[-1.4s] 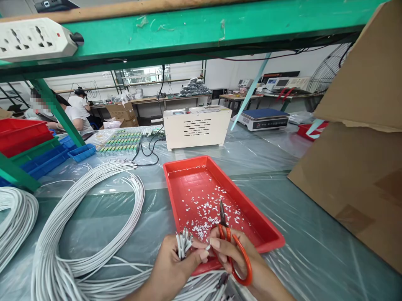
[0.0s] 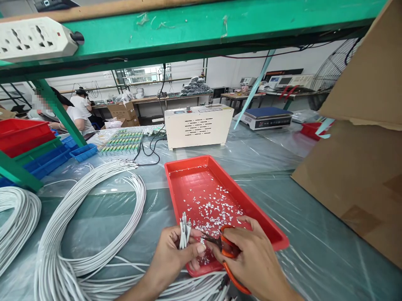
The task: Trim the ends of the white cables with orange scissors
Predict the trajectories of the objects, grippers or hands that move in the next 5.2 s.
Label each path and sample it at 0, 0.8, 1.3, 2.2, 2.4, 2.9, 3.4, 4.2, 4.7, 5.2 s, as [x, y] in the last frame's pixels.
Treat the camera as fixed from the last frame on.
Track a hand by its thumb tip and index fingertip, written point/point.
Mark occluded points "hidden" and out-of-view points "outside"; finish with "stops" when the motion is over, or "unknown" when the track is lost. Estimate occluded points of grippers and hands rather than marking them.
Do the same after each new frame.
orange-handled scissors: [224, 247] [225, 249] [230, 253] [229, 237] [227, 238] [236, 239] [229, 249] [225, 247] [226, 250] [226, 251]
bundle of white cables: [184, 237] [185, 237] [183, 236] [187, 241] [190, 248] [186, 242] [185, 240] [182, 236] stops
left hand: [205, 246]/[201, 238] [209, 248]/[206, 237] [205, 239]/[206, 244] [214, 253]/[208, 246] [215, 256]/[211, 235] [208, 248]/[212, 237] [207, 251]/[205, 239] [205, 248]/[209, 234] stops
right hand: [214, 243]/[233, 256] [220, 244]/[232, 255] [210, 246]/[210, 247] [211, 241]/[217, 251] [212, 238]/[222, 257] [215, 234]/[230, 251] [218, 243]/[236, 256] [223, 242]/[233, 256] [223, 243]/[233, 260] [226, 242]/[233, 260]

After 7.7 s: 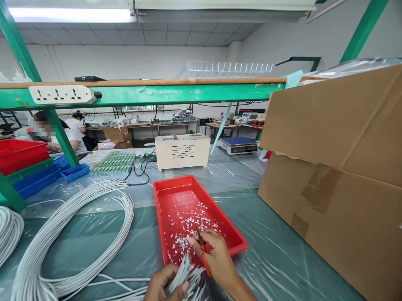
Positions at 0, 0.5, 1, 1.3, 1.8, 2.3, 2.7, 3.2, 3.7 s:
orange-handled scissors: [203, 250] [199, 255] [198, 253] [192, 265] [193, 262] [194, 253] [192, 244] [198, 255] [200, 257]
bundle of white cables: hidden [171, 242] [172, 243] [169, 241] [162, 245] [163, 244] [165, 243] [158, 241] [163, 241]
right hand: [191, 239]/[197, 252] [183, 251]/[182, 258] [180, 246]/[181, 252] [178, 254]/[178, 262] [178, 251]/[176, 261] [181, 241]/[182, 249] [178, 242]/[181, 250] [187, 258]/[205, 262] [183, 247]/[182, 248]

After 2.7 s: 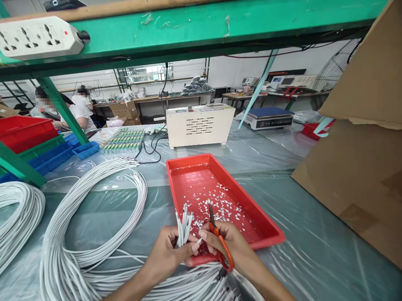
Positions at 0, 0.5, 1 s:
orange-handled scissors: [217, 235] [224, 246] [229, 251]
bundle of white cables: [183, 232] [174, 229] [181, 228]
left hand: [204, 247]/[203, 249] [196, 235]/[197, 242] [200, 239]/[201, 243]
right hand: [199, 232]/[202, 239] [209, 248]/[232, 255] [206, 238]/[204, 237]

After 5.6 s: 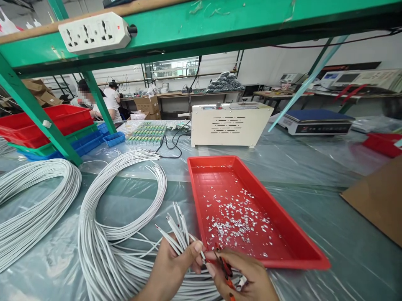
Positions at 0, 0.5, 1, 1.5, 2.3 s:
orange-handled scissors: [225, 273] [226, 273] [237, 248] [244, 230] [235, 266]
bundle of white cables: [180, 237] [184, 239] [183, 237] [184, 234] [190, 235]
left hand: [205, 239]/[201, 252] [209, 244]/[205, 258] [204, 242]/[213, 255] [201, 238]/[205, 252] [207, 242]/[207, 252]
right hand: [208, 265]/[204, 268] [210, 265]/[209, 280] unknown

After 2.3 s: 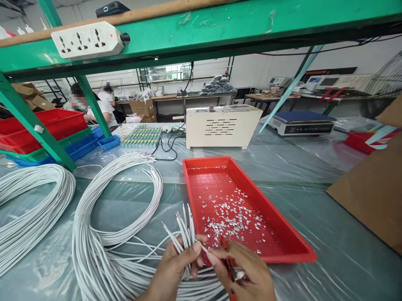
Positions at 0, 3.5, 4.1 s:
orange-handled scissors: [229, 263] [226, 270] [221, 274]
bundle of white cables: [185, 236] [176, 236] [185, 242]
left hand: [202, 242]/[202, 252] [195, 236]/[195, 251] [202, 246]/[196, 254]
right hand: [215, 256]/[210, 260] [206, 258]/[204, 265] [213, 270]/[212, 283]

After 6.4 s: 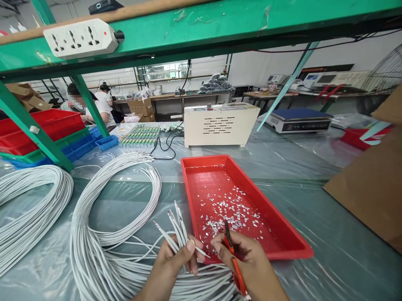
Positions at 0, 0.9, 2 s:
orange-handled scissors: [232, 252] [238, 260] [241, 267]
bundle of white cables: [179, 236] [180, 256] [185, 250]
left hand: [195, 239]/[201, 246] [209, 258]/[205, 255] [215, 261]/[208, 261]
right hand: [214, 247]/[214, 251] [215, 255]/[219, 265] [213, 260]/[213, 264]

